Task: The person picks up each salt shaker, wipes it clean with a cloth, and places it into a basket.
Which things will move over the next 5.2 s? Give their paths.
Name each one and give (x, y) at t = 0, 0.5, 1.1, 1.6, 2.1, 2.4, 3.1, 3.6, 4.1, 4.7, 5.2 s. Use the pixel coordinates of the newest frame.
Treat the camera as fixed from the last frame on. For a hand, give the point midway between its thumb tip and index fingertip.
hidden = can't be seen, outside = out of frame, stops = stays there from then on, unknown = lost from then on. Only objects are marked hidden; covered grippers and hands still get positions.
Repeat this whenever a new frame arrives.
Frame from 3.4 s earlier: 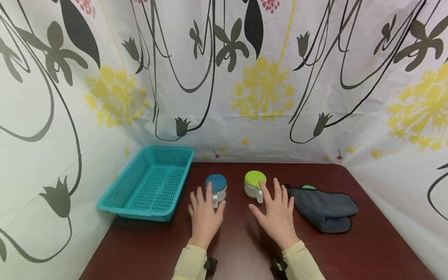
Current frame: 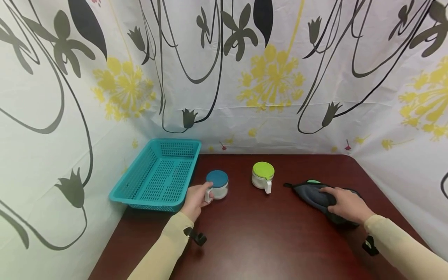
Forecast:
salt shaker with blue lid: (217, 184) (220, 184) (227, 187) (234, 187) (239, 187) (241, 187) (243, 195) (242, 195) (243, 193) (245, 193) (246, 198)
dark gray and green cloth: (325, 201) (323, 192) (318, 180) (303, 174) (277, 180) (267, 180) (252, 187) (249, 187) (255, 182) (258, 182) (249, 188)
left hand: (216, 186) (218, 187) (225, 189) (231, 190) (236, 190) (238, 191) (243, 195) (243, 197) (242, 198) (244, 198) (245, 202)
right hand: (327, 199) (333, 191) (330, 182) (316, 176) (290, 181) (277, 183) (255, 191) (252, 193) (263, 189) (263, 188) (253, 199)

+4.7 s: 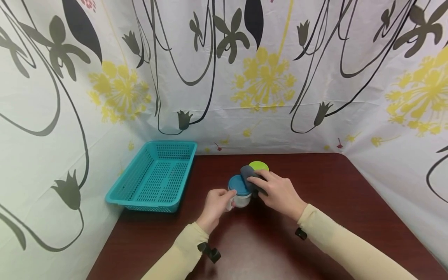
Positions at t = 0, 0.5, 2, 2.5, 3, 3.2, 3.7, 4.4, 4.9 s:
salt shaker with blue lid: (240, 191) (241, 196) stops
dark gray and green cloth: (250, 177) (242, 184) (245, 183) (244, 187) (248, 184) (252, 182) (246, 182) (239, 187) (245, 182)
right hand: (257, 186) (248, 196) (247, 190) (244, 193) (250, 188) (254, 183) (248, 186) (240, 193) (245, 184)

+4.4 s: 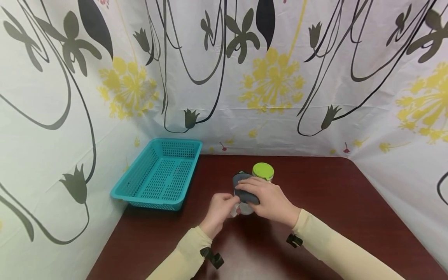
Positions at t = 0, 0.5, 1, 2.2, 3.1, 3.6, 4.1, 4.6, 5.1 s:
salt shaker with blue lid: (246, 202) (245, 199) (246, 198) (243, 204) (246, 193) (238, 187) (235, 190) (240, 172) (238, 170)
dark gray and green cloth: (244, 188) (250, 183) (250, 183) (244, 187) (252, 180) (248, 182) (250, 183) (252, 187) (253, 187)
left hand: (244, 203) (244, 203) (244, 199) (244, 198) (245, 196) (240, 186) (238, 184) (238, 179) (236, 176)
right hand: (246, 195) (250, 185) (250, 186) (244, 196) (255, 185) (252, 189) (250, 196) (253, 203) (253, 203)

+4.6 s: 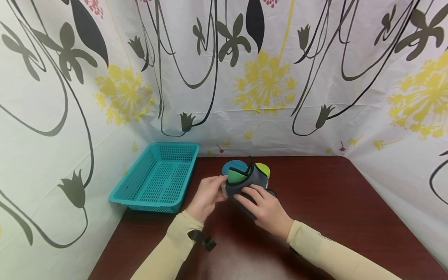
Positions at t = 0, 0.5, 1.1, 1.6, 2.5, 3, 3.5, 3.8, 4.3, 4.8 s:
salt shaker with blue lid: (234, 173) (233, 170) (229, 179) (229, 179) (232, 174) (230, 177) (229, 178) (230, 178) (230, 177) (231, 181)
right hand: (248, 202) (248, 202) (245, 192) (241, 195) (245, 199) (246, 191) (245, 189) (247, 189) (251, 186) (247, 188)

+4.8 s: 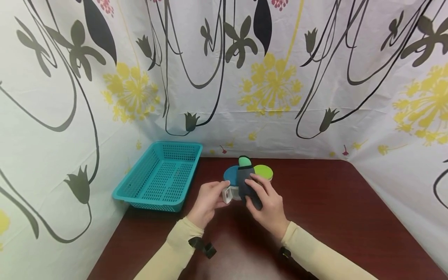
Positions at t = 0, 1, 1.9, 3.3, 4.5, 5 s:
salt shaker with blue lid: (234, 182) (233, 182) (239, 189) (238, 188) (242, 193) (243, 196)
dark gray and green cloth: (248, 182) (248, 184) (260, 180) stops
left hand: (233, 184) (231, 183) (234, 191) (233, 190) (237, 195) (238, 197)
right hand: (251, 189) (254, 185) (270, 185) (265, 186) (268, 183) (268, 182)

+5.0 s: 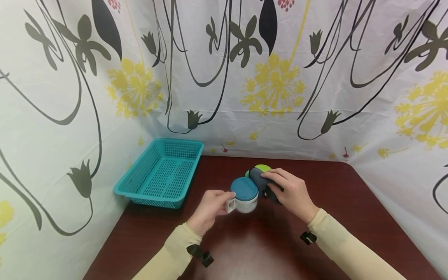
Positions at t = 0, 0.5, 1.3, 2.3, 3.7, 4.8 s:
salt shaker with blue lid: (244, 194) (247, 198) (249, 202) (253, 205) (250, 211) (253, 212)
dark gray and green cloth: (260, 182) (265, 192) (261, 185) (269, 194) (256, 187) (255, 191)
left hand: (239, 196) (239, 201) (241, 203) stops
right hand: (269, 181) (266, 187) (268, 183) (264, 189) (263, 183) (261, 187)

